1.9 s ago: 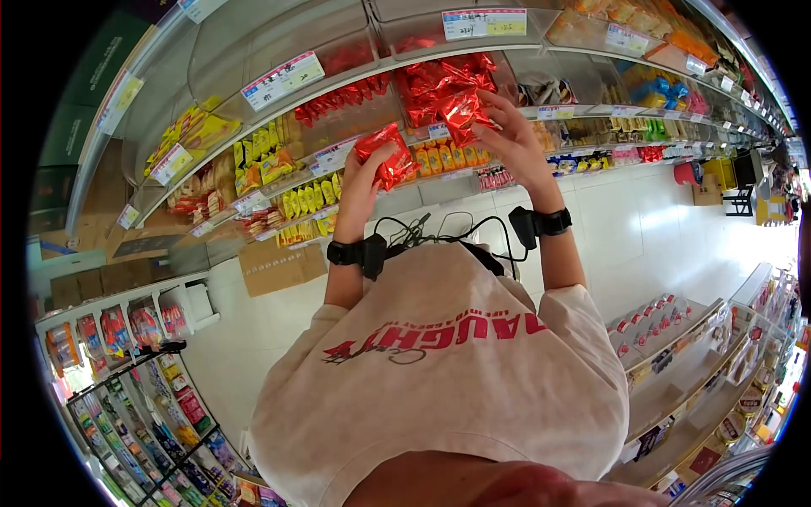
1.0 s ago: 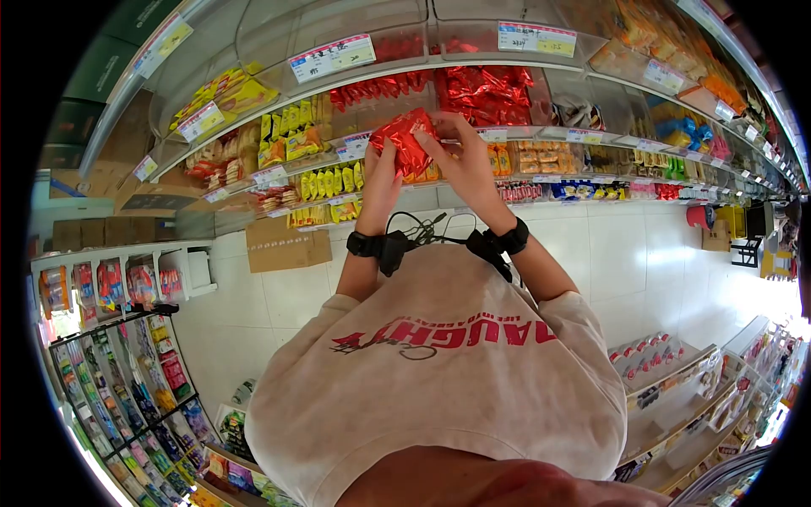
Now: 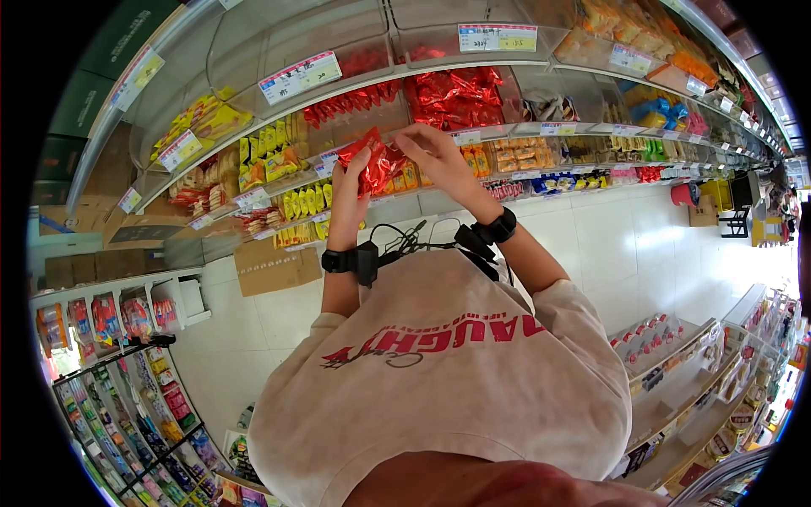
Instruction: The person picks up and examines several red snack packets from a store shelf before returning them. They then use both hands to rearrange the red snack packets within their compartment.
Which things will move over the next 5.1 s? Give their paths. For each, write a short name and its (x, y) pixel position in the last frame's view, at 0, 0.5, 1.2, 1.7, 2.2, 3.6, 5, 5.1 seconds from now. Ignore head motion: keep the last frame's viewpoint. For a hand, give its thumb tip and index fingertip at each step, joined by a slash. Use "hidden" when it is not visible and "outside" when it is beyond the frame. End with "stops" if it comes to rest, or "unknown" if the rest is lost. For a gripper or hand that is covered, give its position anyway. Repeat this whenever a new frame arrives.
bunch of red snack packets: (375, 161) (370, 165) (349, 168) (348, 167) (320, 175) (363, 158) (317, 126) (316, 125)
red foil snack packet: hidden (480, 80) (422, 113) (365, 146) (328, 162) hidden hidden hidden
left hand: (362, 151)/(363, 144) (355, 154)/(356, 146) (338, 158)/(338, 151) (346, 153)/(348, 144) (320, 169)/(319, 157) (348, 156)/(344, 143) (304, 111)/(308, 98) (301, 112)/(307, 101)
right hand: (403, 141)/(396, 139) (471, 83)/(473, 82) (444, 113)/(437, 98) (378, 146)/(375, 122) (336, 165)/(335, 150) (388, 140)/(376, 136) (312, 133)/(325, 107) (311, 133)/(321, 108)

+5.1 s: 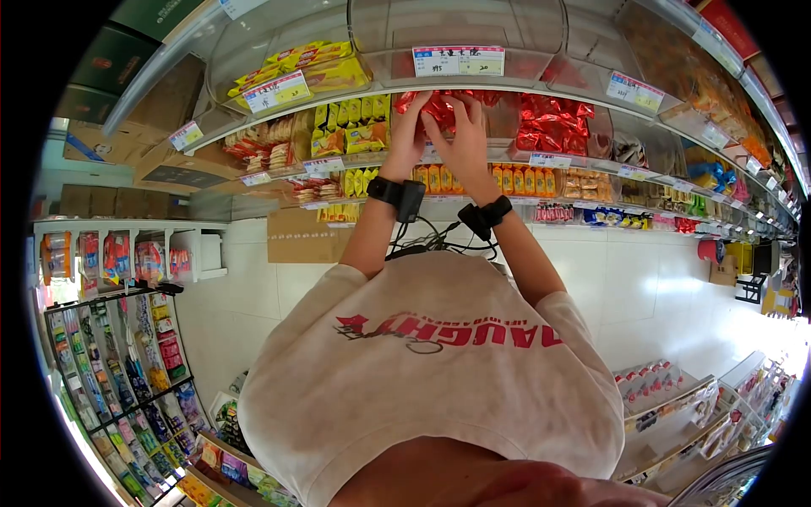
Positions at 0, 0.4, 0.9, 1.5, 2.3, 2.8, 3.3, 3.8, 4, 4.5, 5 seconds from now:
bunch of red snack packets: (437, 112) (438, 118) (442, 113) (447, 112) (449, 112) (451, 109) (457, 114) (465, 117) (465, 119) (459, 116) (456, 110)
left hand: (427, 93)/(429, 83) (430, 95)/(429, 83) (428, 83)/(425, 78) (435, 88)/(427, 78) (432, 90)/(425, 76) (431, 96)/(424, 84) (450, 122)/(457, 93) (450, 124)/(464, 98) (452, 123)/(465, 97) (448, 104)/(435, 82) (450, 94)/(426, 81)
right hand: (432, 118)/(448, 96) (452, 113)/(461, 95) (449, 103)/(464, 90) (437, 126)/(458, 102) (446, 128)/(460, 106) (471, 106)/(483, 97) (473, 117)/(480, 98) (479, 121)/(480, 107) (481, 113)/(483, 104) (464, 118)/(475, 108) (454, 116)/(471, 105)

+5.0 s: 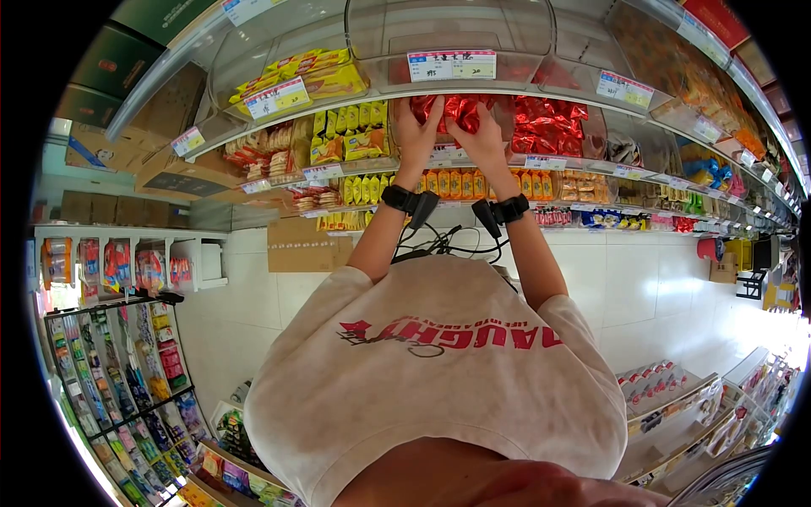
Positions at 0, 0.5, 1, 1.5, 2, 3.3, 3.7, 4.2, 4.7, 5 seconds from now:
left hand: (445, 99)/(422, 87) (450, 107)/(431, 88) (433, 101)/(422, 88) (442, 109)/(430, 90) (439, 113)/(429, 92) (436, 103)/(423, 108) (436, 112)/(417, 111) (426, 127)/(420, 107) (440, 132)/(428, 122) (441, 137)/(425, 134)
right hand: (450, 120)/(466, 109) (448, 122)/(455, 102) (462, 118)/(467, 108) (478, 113)/(480, 109) (482, 109)/(491, 101) (451, 124)/(463, 120) (450, 131)/(460, 122) (445, 130)/(457, 122) (445, 126)/(455, 113) (443, 124)/(454, 110)

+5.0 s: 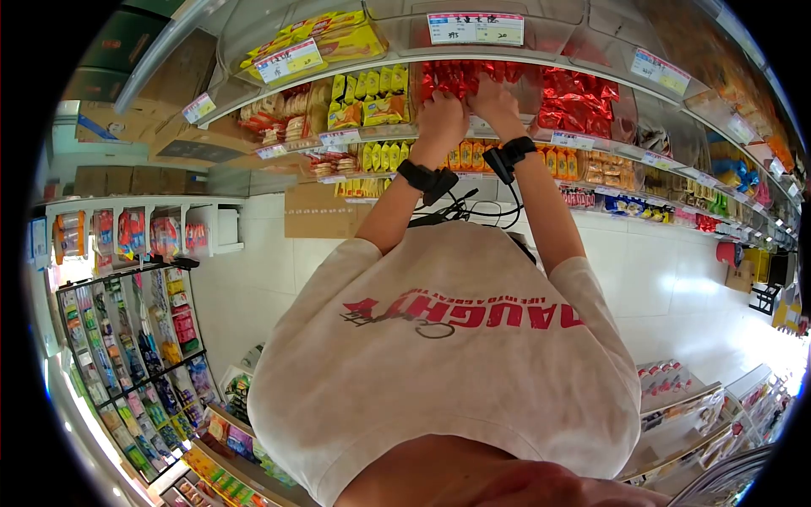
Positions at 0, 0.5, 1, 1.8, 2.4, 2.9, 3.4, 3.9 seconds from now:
left hand: (465, 106)/(448, 102) (462, 102)/(445, 87) (459, 100)/(454, 95) (465, 107)/(457, 94) (456, 102)/(449, 90) (459, 106)/(446, 96) (460, 103)/(449, 89) (464, 103)/(458, 86)
right hand: (467, 93)/(480, 80) (467, 95)/(478, 89) (462, 93)/(474, 80) (461, 94)/(480, 92) (452, 92)/(483, 86) (452, 97)/(474, 87) (450, 84)/(478, 79) (466, 93)/(476, 76)

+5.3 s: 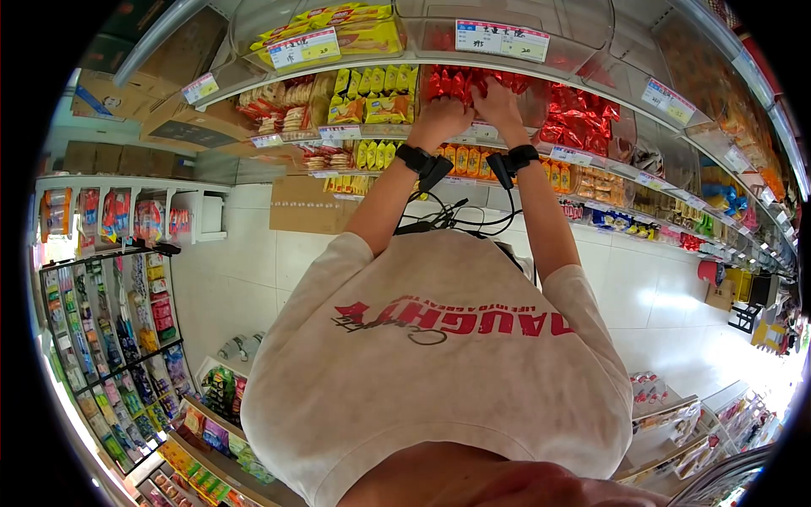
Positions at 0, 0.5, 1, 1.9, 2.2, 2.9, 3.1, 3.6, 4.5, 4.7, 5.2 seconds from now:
left hand: (468, 110)/(455, 113) (470, 112)/(471, 91) (469, 110)/(465, 92) (467, 110)/(464, 98) (467, 109)/(461, 101) (469, 109)/(468, 101) (469, 108)/(467, 103) (472, 110)/(467, 108) (472, 105)/(477, 98) stops
right hand: (471, 86)/(485, 83) (478, 90)/(486, 77) (478, 88)/(483, 79) (474, 92)/(482, 81) (472, 94)/(479, 75) (480, 92)/(482, 82) (481, 96)/(483, 85) (478, 94)/(482, 87) (574, 121)/(569, 106) (605, 134)/(605, 123) (577, 118)/(588, 112)

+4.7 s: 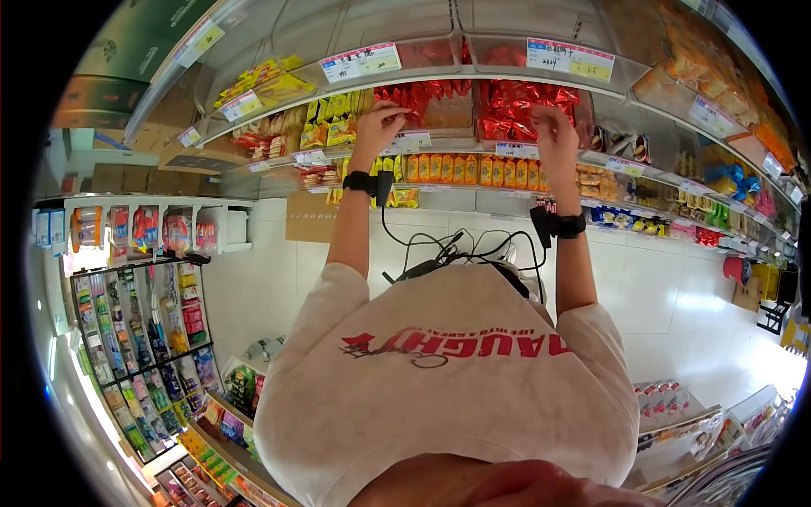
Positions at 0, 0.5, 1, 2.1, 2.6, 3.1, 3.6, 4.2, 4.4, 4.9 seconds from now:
red foil snack packet: hidden (531, 107) (523, 120) (404, 155) (434, 153) (453, 173) (417, 157) (409, 146) (422, 148) (417, 150)
red foil snack packet: hidden hidden hidden (525, 92) (529, 115) (468, 162) hidden hidden hidden hidden
red foil snack packet: hidden hidden hidden hidden hidden hidden (514, 91) (491, 121) (448, 136) (422, 141)
left hand: (403, 117)/(407, 110) (403, 115)/(407, 109) (437, 145)/(437, 112) (398, 137)/(426, 144) (435, 138)/(454, 142) (467, 167)/(482, 158) (436, 173)/(437, 136) (411, 138)/(423, 123) (414, 127)/(431, 123) (425, 154)/(426, 127)
right hand: (539, 119)/(538, 108) (523, 108)/(539, 100) (533, 127)/(531, 110) (525, 95)/(541, 67) (531, 120)/(537, 130) (477, 170)/(484, 156) (507, 92)/(523, 89) (501, 126)/(505, 113) (467, 148)/(472, 129) (462, 144)/(467, 136)

